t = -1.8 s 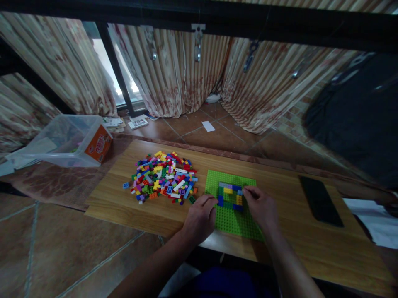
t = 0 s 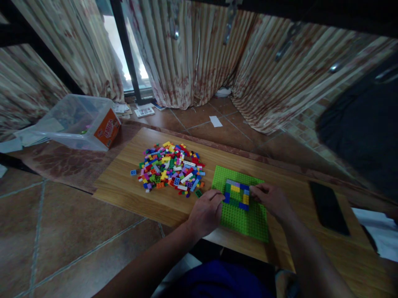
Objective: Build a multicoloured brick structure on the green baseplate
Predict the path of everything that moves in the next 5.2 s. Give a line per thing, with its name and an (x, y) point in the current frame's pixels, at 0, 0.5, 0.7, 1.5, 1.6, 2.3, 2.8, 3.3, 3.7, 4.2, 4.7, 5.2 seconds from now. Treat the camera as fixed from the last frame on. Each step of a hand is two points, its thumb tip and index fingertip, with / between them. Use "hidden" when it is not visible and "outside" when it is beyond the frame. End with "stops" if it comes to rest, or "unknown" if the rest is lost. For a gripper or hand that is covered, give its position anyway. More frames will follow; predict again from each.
small purple brick: hidden hidden hidden hidden hidden hidden hidden (189, 186) (194, 190) (270, 204) (283, 214) (283, 213)
left hand: (221, 203)/(228, 200) (221, 203)/(227, 200) (222, 203)/(227, 200) (221, 203)/(227, 201) (218, 203)/(225, 201) (181, 210)/(188, 202) (178, 205)/(181, 200) (180, 206)/(183, 201) (181, 205)/(183, 200) stops
right hand: (249, 188)/(250, 194) (248, 191)/(248, 197) (248, 191)/(248, 197) (251, 189)/(249, 195) (258, 189)/(254, 196) (209, 199)/(206, 196) (192, 200)/(192, 195) (188, 187)/(186, 184) (196, 189)/(193, 188) (272, 206)/(267, 203) (287, 219)/(282, 208) (287, 213)/(281, 211)

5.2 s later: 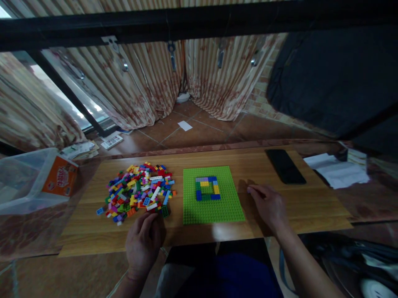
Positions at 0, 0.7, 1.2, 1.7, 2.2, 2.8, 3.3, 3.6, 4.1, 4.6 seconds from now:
small purple brick: (249, 190) (252, 195) (211, 183) (211, 183) (212, 180) stops
right hand: (250, 188)/(248, 188) (252, 193)/(252, 193) (213, 183)/(211, 182) (211, 185)/(209, 184) (215, 180)/(214, 177) (212, 181)/(213, 179) (211, 183)/(212, 181) (216, 175)/(215, 175) (212, 178)/(213, 178) (212, 177)/(213, 178)

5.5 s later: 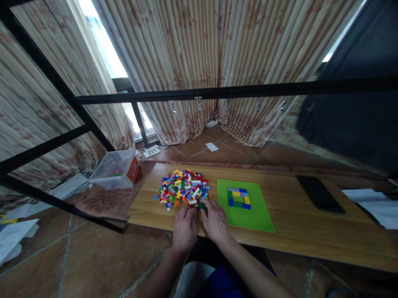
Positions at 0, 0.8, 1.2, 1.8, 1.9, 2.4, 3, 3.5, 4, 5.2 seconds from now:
dark green brick: (202, 205) (264, 232) (274, 231) (273, 224) (268, 216) (259, 207) (240, 197) stops
left hand: (193, 214)/(198, 211) (194, 216)/(198, 213) (193, 215)/(197, 212) (193, 215)/(197, 210) (193, 214)/(197, 211) (194, 214)/(197, 210) (235, 205)/(235, 198) (239, 205)/(238, 197) stops
right hand: (204, 210)/(200, 202) (266, 236)/(263, 229) (279, 232)/(275, 228) (277, 227)/(275, 222) (272, 218)/(271, 214) (260, 210)/(257, 206) (245, 198)/(242, 193) stops

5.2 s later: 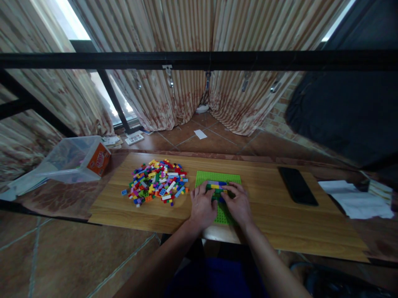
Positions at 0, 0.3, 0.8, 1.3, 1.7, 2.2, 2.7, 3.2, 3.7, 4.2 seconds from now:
left hand: (215, 202)/(216, 192) (216, 203)/(216, 192) (219, 204)/(220, 191) (221, 203)/(221, 191) (221, 206)/(221, 192) (211, 201)/(213, 188) (184, 215)/(189, 204) (216, 189)/(220, 191) unknown
right hand: (223, 192)/(222, 188) (224, 191)/(222, 188) (226, 189)/(224, 187) (225, 188)/(224, 189) (223, 188)/(222, 190) (245, 185)/(241, 185) (246, 195)/(244, 194) stops

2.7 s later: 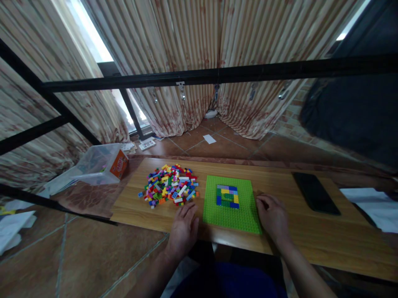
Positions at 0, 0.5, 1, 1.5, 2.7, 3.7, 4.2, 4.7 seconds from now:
small orange brick: hidden hidden hidden hidden hidden (166, 201) (196, 204) (230, 199)
left hand: (196, 217)/(200, 207) (227, 193)/(230, 195) unknown

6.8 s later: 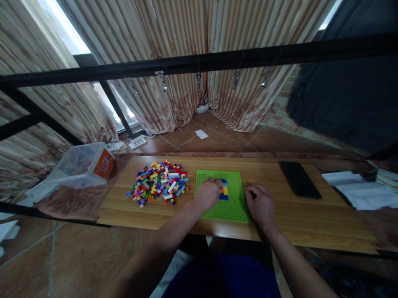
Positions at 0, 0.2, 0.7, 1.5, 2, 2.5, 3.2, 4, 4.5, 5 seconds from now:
left hand: (221, 191)/(221, 191) (221, 191)/(221, 194) (218, 195)/(220, 197) (220, 194)/(221, 198) (207, 190)/(210, 187) (215, 200)/(217, 196) (219, 202)/(218, 198) (216, 208)/(219, 195) (217, 209)/(219, 195) (203, 220)/(204, 206)
right hand: (247, 190)/(245, 191) (247, 190)/(245, 192) (247, 191)/(244, 192) (247, 191)/(245, 192) (247, 190)/(245, 191) (227, 190)/(228, 194) (223, 192)/(227, 195) (224, 193)/(226, 195) (224, 194)/(226, 195) (221, 197)/(224, 186)

